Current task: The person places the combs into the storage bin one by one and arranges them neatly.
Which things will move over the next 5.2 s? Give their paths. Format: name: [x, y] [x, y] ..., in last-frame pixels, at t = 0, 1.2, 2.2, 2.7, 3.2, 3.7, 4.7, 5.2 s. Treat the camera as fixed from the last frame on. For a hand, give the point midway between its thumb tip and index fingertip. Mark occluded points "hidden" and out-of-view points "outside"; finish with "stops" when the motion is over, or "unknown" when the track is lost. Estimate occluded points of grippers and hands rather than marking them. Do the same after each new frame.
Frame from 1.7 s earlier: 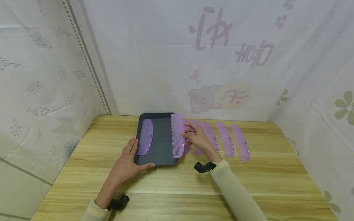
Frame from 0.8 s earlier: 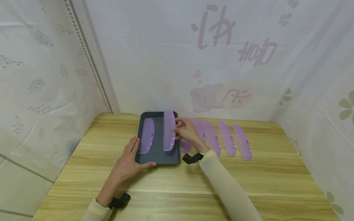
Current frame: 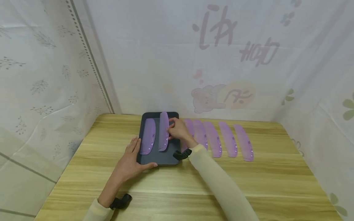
right hand: [163, 126] [159, 129] [161, 127] [172, 126] [186, 125] [205, 124] [233, 131] [240, 135]

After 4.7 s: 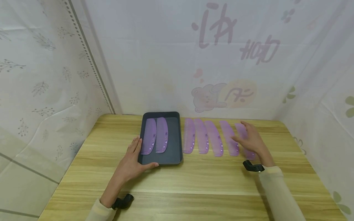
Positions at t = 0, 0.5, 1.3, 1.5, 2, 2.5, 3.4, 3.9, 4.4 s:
purple plastic comb: [246, 141] [246, 141] [246, 142] [245, 142] [245, 143] [244, 140] [230, 137] [220, 139] [212, 139]
right hand: [234, 129] [241, 133] [242, 137] [243, 137] [244, 137] [244, 134] [231, 131] [221, 133] [212, 132]

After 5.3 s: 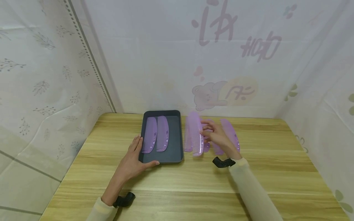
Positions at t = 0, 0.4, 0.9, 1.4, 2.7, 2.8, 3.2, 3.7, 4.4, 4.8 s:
purple plastic comb: [195, 134] [189, 131] [183, 128] [180, 128] [174, 135] stops
right hand: [196, 127] [188, 124] [183, 121] [179, 121] [185, 122] [187, 123] [191, 124] [202, 124] [217, 123] [224, 125]

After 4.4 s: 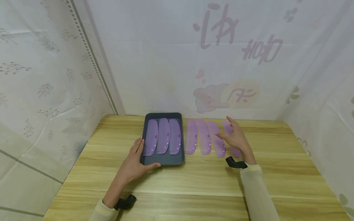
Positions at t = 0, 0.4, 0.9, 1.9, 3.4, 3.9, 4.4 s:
purple plastic comb: [232, 139] [232, 139] [232, 138] [231, 140] [215, 131] [205, 132] [192, 134]
right hand: [218, 125] [226, 127] [228, 133] [231, 135] [216, 126] [206, 127] [194, 130]

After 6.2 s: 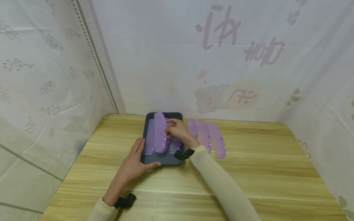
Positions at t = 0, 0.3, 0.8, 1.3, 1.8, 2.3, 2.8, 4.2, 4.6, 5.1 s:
purple plastic comb: [160, 133] [158, 132] [153, 135] stops
right hand: [160, 126] [157, 127] [154, 130] [151, 131] [150, 127] [157, 126] [164, 127] [187, 124] [196, 121] [204, 122]

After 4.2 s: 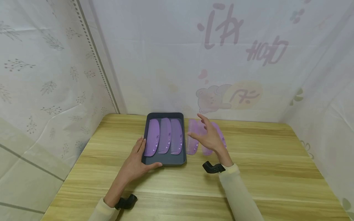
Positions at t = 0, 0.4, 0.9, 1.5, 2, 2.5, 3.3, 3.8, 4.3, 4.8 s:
purple plastic comb: [221, 138] [221, 138] [221, 138] [221, 138] [219, 139] [220, 140] [221, 141] [219, 139] [213, 137] [208, 136]
right hand: [189, 124] [197, 121] [205, 122] [214, 129] [216, 135] [217, 135] [220, 134] [218, 131] [213, 130] [208, 130]

